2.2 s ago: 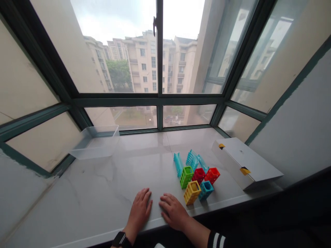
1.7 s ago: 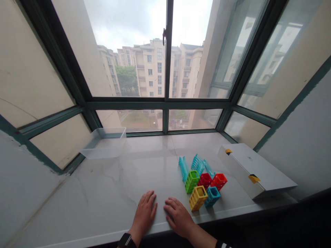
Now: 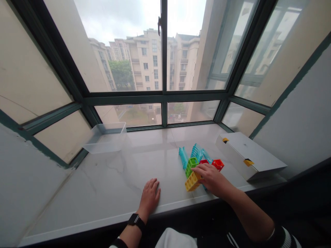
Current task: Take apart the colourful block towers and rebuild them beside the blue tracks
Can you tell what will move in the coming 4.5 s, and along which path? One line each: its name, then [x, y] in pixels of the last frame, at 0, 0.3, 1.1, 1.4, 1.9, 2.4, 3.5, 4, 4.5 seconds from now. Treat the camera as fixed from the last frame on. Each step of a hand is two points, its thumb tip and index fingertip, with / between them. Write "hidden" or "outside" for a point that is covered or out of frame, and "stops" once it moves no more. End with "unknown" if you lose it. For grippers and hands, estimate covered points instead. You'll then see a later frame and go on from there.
yellow block: [189, 186] [163, 186] hidden hidden hidden hidden hidden [146, 180] [146, 180]
yellow block: [192, 183] [169, 185] hidden hidden [153, 184] [157, 174] [161, 167] stops
yellow block: [194, 179] [174, 183] [166, 186] [168, 185] [168, 185] [168, 185] [168, 185] [160, 188] [154, 190]
yellow block: [197, 175] [180, 182] [171, 186] [173, 185] [173, 185] [173, 185] [173, 186] [172, 185] [172, 183]
left hand: [158, 188]/[160, 182] [151, 188]/[149, 176] [162, 192]/[163, 183] [163, 189]/[163, 182] [150, 186]/[154, 178] [156, 175]/[159, 166] [153, 174]/[154, 167] [161, 190]/[162, 182] [155, 191]/[155, 183]
right hand: [200, 178]/[191, 170] [185, 186]/[177, 174] [172, 191]/[168, 180] [172, 189]/[170, 181] [172, 188]/[170, 181] [172, 188]/[170, 181] [173, 191]/[170, 181] [175, 189]/[170, 181] [175, 187]/[171, 183]

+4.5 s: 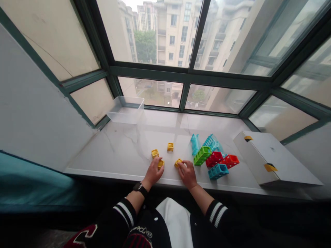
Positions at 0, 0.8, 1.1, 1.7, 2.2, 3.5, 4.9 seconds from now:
green block: [198, 161] [198, 161] [192, 164] [168, 163] hidden hidden hidden
green block: [201, 158] [201, 158] [196, 162] [174, 164] [166, 150] hidden hidden
green block: [203, 154] [203, 154] [201, 159] [181, 164] [188, 167] [187, 168] [180, 152]
left hand: [162, 166]/[162, 159] [164, 166]/[166, 161] [164, 167]/[163, 158] [172, 169]/[172, 159] [165, 153]/[164, 146] [164, 154]/[166, 153] [163, 158]/[166, 151]
right hand: [180, 167]/[177, 163] [202, 154]/[200, 145] [203, 160]/[200, 151] [182, 169]/[182, 160] [189, 170]/[190, 163] [187, 171]/[188, 166] [166, 157]/[166, 150]

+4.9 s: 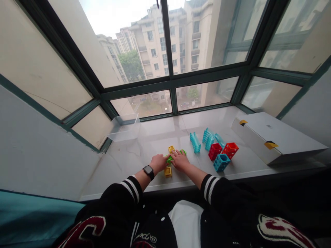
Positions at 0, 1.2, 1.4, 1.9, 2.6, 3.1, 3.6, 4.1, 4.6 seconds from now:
green block: hidden [157, 164] hidden hidden hidden [149, 164] stops
green block: hidden [162, 166] [155, 158] [154, 152] stops
blue block tower: [221, 163] [221, 163] [221, 163] [221, 163] [211, 163] [175, 158] [174, 155] stops
blue block: hidden hidden hidden hidden hidden hidden hidden [168, 162] [172, 173]
left hand: [168, 164]/[170, 156] [160, 161]/[161, 161] [153, 154]/[154, 156] [154, 149]/[151, 151] [156, 157]/[151, 150] [172, 163]/[171, 156] [162, 158]/[161, 150] [172, 162]/[170, 158] [173, 175]/[174, 165]
right hand: [171, 161]/[170, 155] [167, 167]/[164, 162] [170, 169]/[168, 165] [176, 166]/[172, 162] [214, 162]/[212, 154] [178, 159]/[177, 150] [176, 158]/[174, 151] [178, 159]/[175, 155] [205, 148]/[204, 141]

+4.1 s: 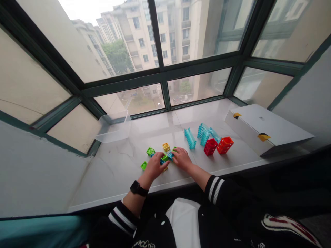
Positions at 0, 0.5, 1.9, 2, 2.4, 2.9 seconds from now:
blue block: [162, 162] [168, 172] [164, 172] [164, 172] [164, 172] hidden
red block tower: [210, 147] hidden [151, 168] [151, 168] [153, 164] [156, 164]
left hand: [167, 161]/[164, 157] [169, 174]/[169, 164] [150, 171]/[148, 163] [151, 170]/[148, 162] [152, 166]/[150, 159] [155, 166]/[154, 159]
right hand: [173, 158]/[170, 153] [201, 145]/[199, 138] [173, 166]/[169, 159] [171, 168]/[166, 158] [167, 166]/[163, 160] [163, 171]/[162, 161]

